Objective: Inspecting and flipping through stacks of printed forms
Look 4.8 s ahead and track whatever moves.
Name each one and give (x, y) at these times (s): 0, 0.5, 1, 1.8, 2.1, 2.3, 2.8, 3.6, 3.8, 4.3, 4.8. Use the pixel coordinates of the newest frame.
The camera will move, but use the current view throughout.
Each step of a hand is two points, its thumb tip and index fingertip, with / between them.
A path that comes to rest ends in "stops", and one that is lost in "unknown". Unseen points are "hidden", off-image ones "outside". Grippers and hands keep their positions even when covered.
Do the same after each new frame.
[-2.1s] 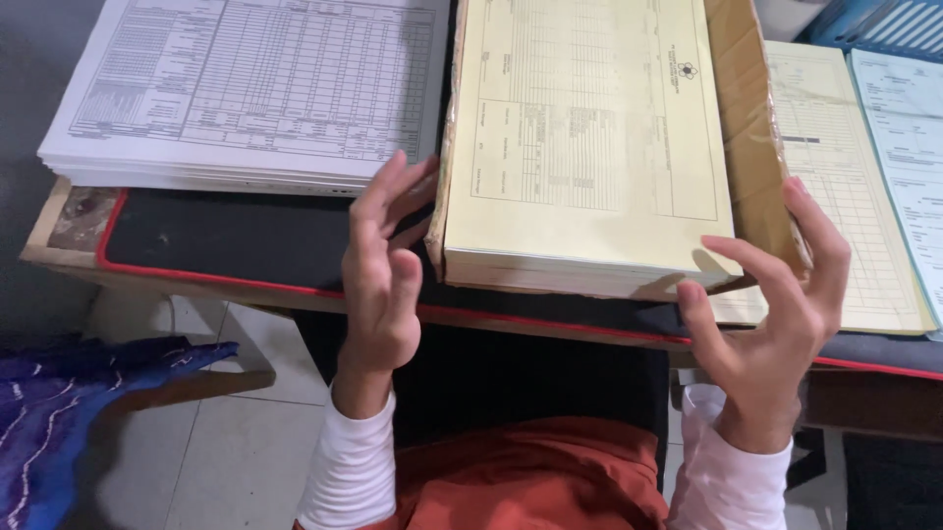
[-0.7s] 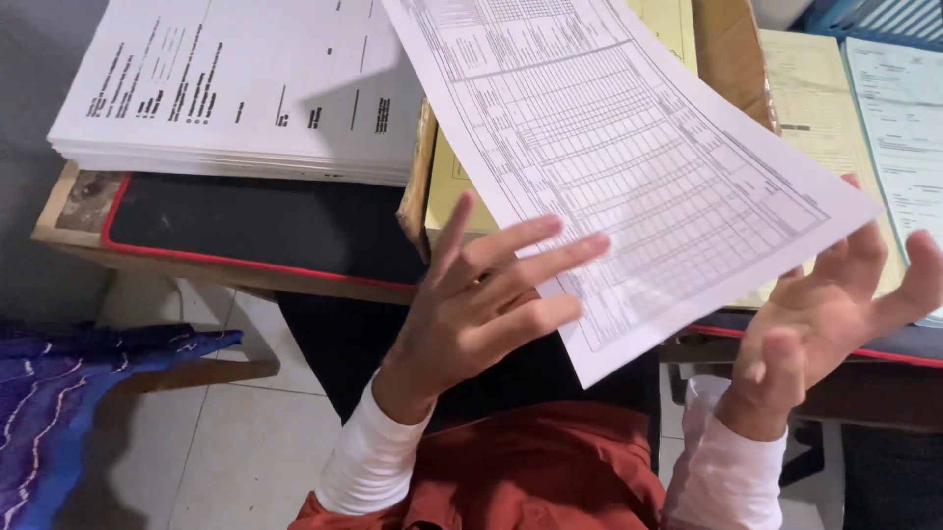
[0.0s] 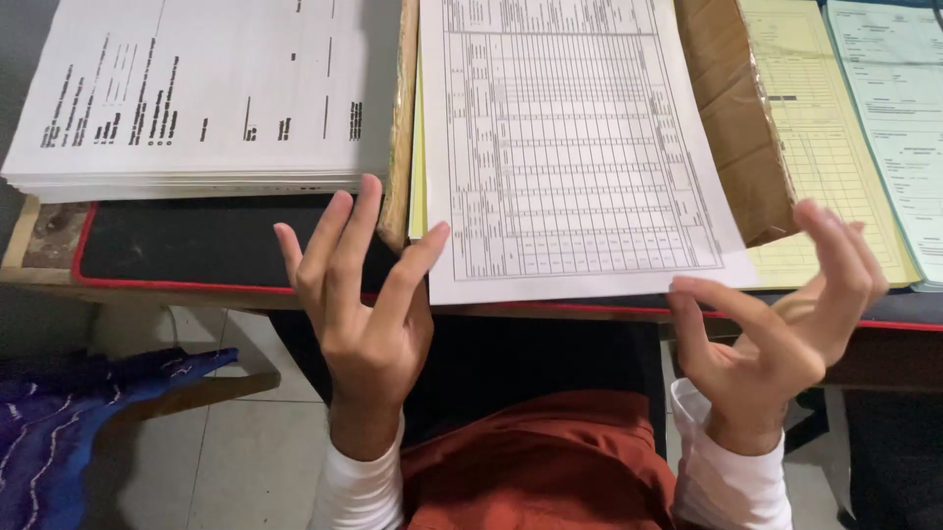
white form with dense table: (567, 132) (529, 142) (531, 151) (531, 151) (531, 151) (531, 151) (531, 151) hidden hidden hidden hidden
green four-panel receipt form: (894, 132) (894, 132) (894, 132) outside (764, 209) (731, 189) (508, 199) (522, 174) (532, 174) stops
yellow grid form with black bar: (810, 132) (810, 132) (810, 132) (810, 132) (810, 132) (810, 132) (810, 132) (810, 132) (810, 132) (810, 132) (822, 218)
left hand: (419, 241)/(446, 231) (433, 277)/(360, 228) (425, 324)/(351, 238) (451, 287)/(368, 197) (461, 287)/(411, 215) (472, 303)/(405, 210) (456, 301)/(356, 195) (421, 289)/(434, 271) (454, 330)/(423, 265) (434, 283)/(376, 239) (424, 300)/(360, 248)
right hand: (676, 278)/(684, 285) (642, 295)/(725, 209) (915, 295)/(927, 252) outside (807, 242)/(793, 241) (658, 242)/(576, 243) (474, 294)/(451, 221) (800, 152)/(735, 51) (774, 211)/(758, 114) (648, 308)/(758, 186) (814, 351)/(768, 315)

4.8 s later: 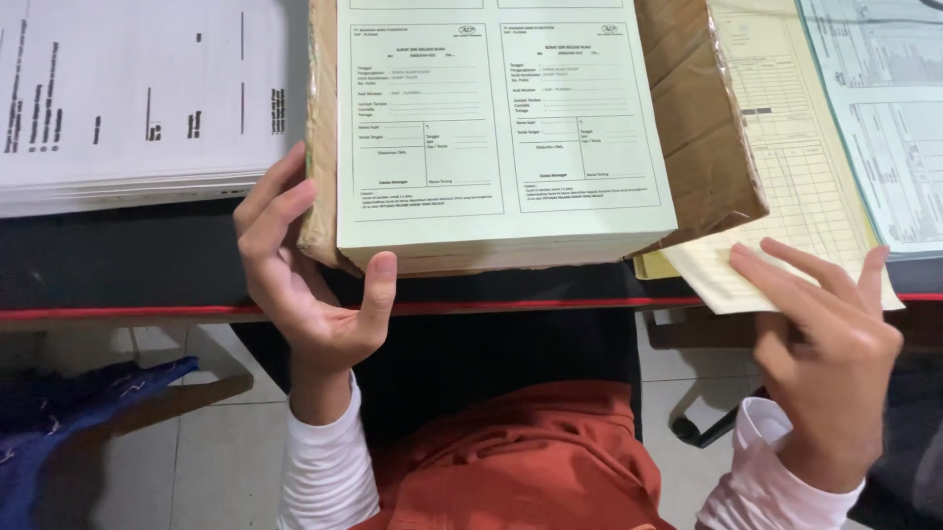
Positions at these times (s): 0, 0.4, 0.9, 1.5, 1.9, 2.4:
yellow grid form with black bar: (796, 162) (800, 168) (734, 128) (479, 119) (479, 111) (496, 120)
white form with signature lines: (133, 91) (133, 91) (133, 91) (133, 91) (133, 91) (86, 120)
left hand: (384, 252)/(308, 193) (392, 259)/(317, 197) (398, 251)/(326, 188) (405, 298)/(299, 186) (380, 248)/(306, 189) (290, 199)/(280, 137)
right hand: (777, 298)/(736, 264) (808, 276)/(791, 298) (770, 215)/(717, 158) (453, 319)/(421, 226) (590, 240)/(628, 153) (603, 239)/(623, 166)

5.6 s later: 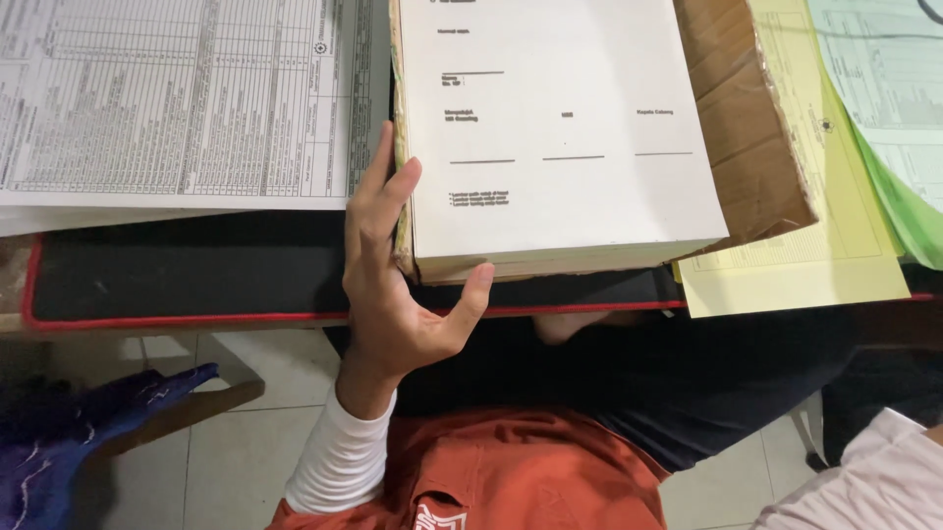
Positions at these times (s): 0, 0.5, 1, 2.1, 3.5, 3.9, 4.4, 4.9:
green two-panel checklist form: hidden hidden (783, 169) (569, 188) (561, 130) (570, 141) stops
yellow form with round logo: (825, 169) (825, 169) (825, 169) (825, 169) (825, 169) (822, 179) (814, 180) (822, 143)
left hand: (485, 261)/(412, 173) (475, 256)/(410, 180) (471, 265)/(407, 185) (498, 356)/(396, 184) (459, 259)/(428, 211) (455, 271)/(424, 209) (470, 276)/(424, 201) (477, 278)/(424, 199)

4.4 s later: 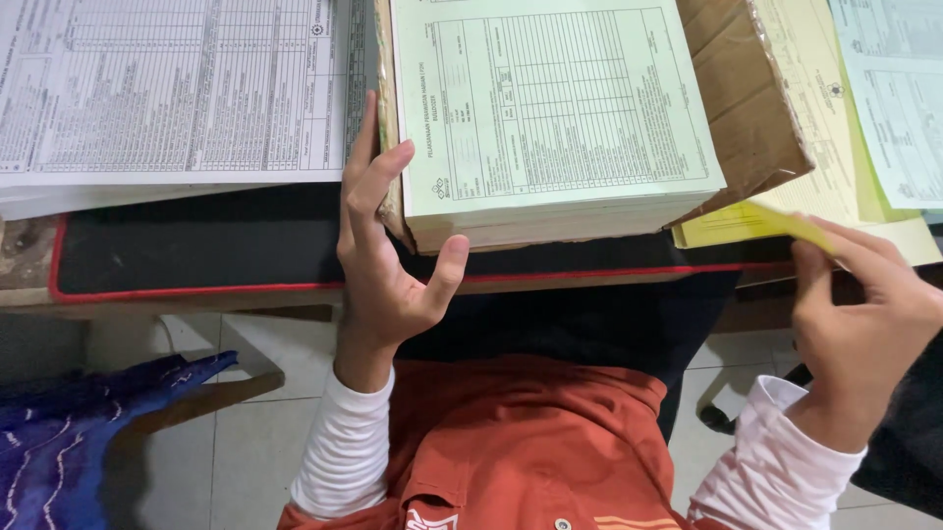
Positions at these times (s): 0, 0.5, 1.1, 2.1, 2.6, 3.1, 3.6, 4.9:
yellow form with round logo: (818, 132) (809, 74) (547, 67) (548, 69) (548, 69) (548, 69) (548, 69) hidden
white NP checklist form: (174, 81) (174, 81) (174, 81) (159, 97) (119, 58) (528, 82) (644, 81) (395, 95)
left hand: (458, 231)/(409, 154) (465, 232)/(407, 150) (469, 249)/(378, 132) (310, 213)/(311, 121) (98, 113)/(115, 108) (573, 270)/(587, 273) (542, 287)/(551, 291) (430, 216)/(403, 173)
right hand: (809, 232)/(801, 223) (851, 182)/(855, 197) (524, 233)/(486, 194) (708, 183)/(743, 128) (713, 185)/(743, 132) (750, 182)/(787, 131) (738, 246)/(889, 224) unknown

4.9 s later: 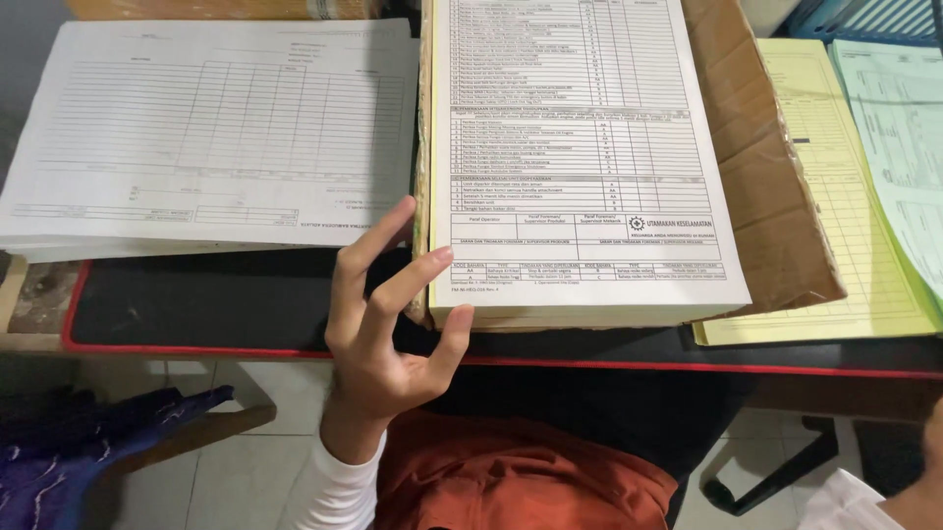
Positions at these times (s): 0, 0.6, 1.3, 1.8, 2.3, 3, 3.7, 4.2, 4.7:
green two-panel checklist form: hidden hidden (725, 148) (645, 133) (611, 128) (574, 141) (574, 141) (574, 141) hidden
yellow grid form with black bar: (840, 191) (840, 191) (840, 191) (840, 191) (840, 191) (843, 194) (795, 191) (737, 188) (609, 199)
left hand: (463, 298)/(442, 259) (471, 294)/(498, 272) (488, 341)/(424, 275) (483, 348)/(422, 274) (484, 331)/(442, 264) (478, 332)/(440, 266) (489, 327)/(443, 265) (493, 333)/(446, 266) (492, 372)/(424, 262)

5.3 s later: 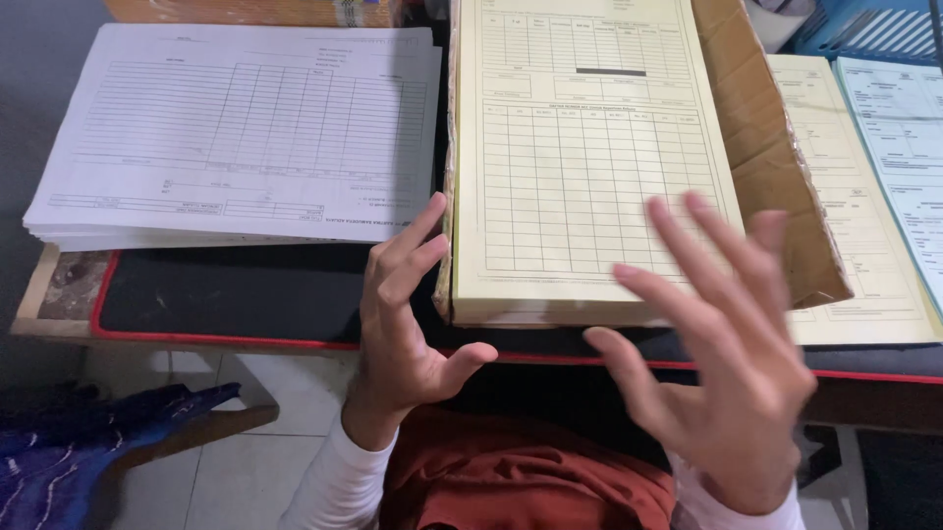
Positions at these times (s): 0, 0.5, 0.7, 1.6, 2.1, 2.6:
white form with ruled table: (246, 132) (246, 132) (246, 132) (235, 153) (246, 188) (650, 285)
left hand: (497, 357)/(441, 250) (482, 294)/(455, 248) (495, 312)/(459, 247) (365, 275)/(384, 191) (288, 287)/(326, 274) (598, 352)/(601, 360)
right hand: (589, 320)/(622, 271) (713, 327)/(873, 260) (651, 311)/(760, 264) (682, 315)/(769, 288) (718, 355)/(771, 293) (743, 413)/(848, 384)

